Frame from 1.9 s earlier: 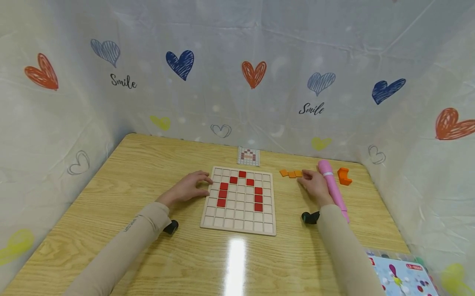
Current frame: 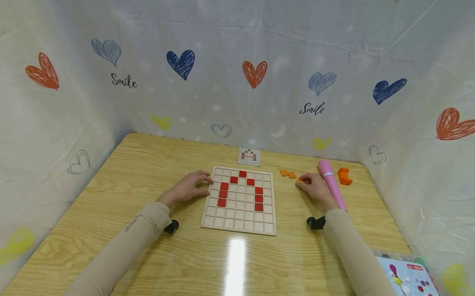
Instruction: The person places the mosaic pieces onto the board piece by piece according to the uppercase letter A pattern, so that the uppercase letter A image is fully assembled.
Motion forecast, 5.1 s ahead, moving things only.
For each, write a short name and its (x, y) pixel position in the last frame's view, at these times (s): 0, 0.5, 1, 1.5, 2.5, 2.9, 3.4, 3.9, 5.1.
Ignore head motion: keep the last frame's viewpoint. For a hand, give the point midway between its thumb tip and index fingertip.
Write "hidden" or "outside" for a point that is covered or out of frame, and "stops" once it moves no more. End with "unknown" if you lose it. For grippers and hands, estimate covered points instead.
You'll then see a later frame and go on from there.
orange square mosaic tile: (301, 182) (291, 179) (256, 190) (241, 194) (233, 195) stops
right hand: (297, 182) (287, 184) (255, 191) (239, 195) (232, 196) (231, 195) (230, 195) (245, 193) (294, 173)

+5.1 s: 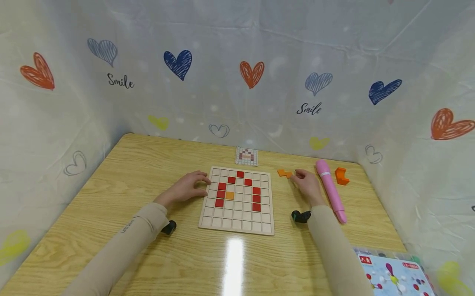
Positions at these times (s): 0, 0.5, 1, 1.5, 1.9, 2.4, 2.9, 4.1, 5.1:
orange square mosaic tile: (289, 174) (289, 174) (289, 177) (290, 180) (287, 173) (264, 182) (248, 192) (238, 196) (239, 197)
right hand: (292, 173) (288, 174) (288, 177) (287, 179) (285, 173) (262, 183) (247, 194) (237, 198) (252, 182)

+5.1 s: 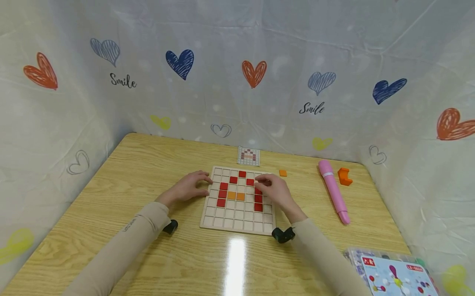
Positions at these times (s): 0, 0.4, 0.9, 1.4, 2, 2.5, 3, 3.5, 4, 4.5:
orange square mosaic tile: (283, 173) (283, 173) (282, 173) (282, 175) (282, 175) (280, 177) (269, 181) (260, 187) (254, 191) (253, 195)
right hand: (254, 182) (285, 173) (285, 172) (282, 176) (281, 177) (280, 178) (268, 182) (259, 187) (254, 192) (252, 196)

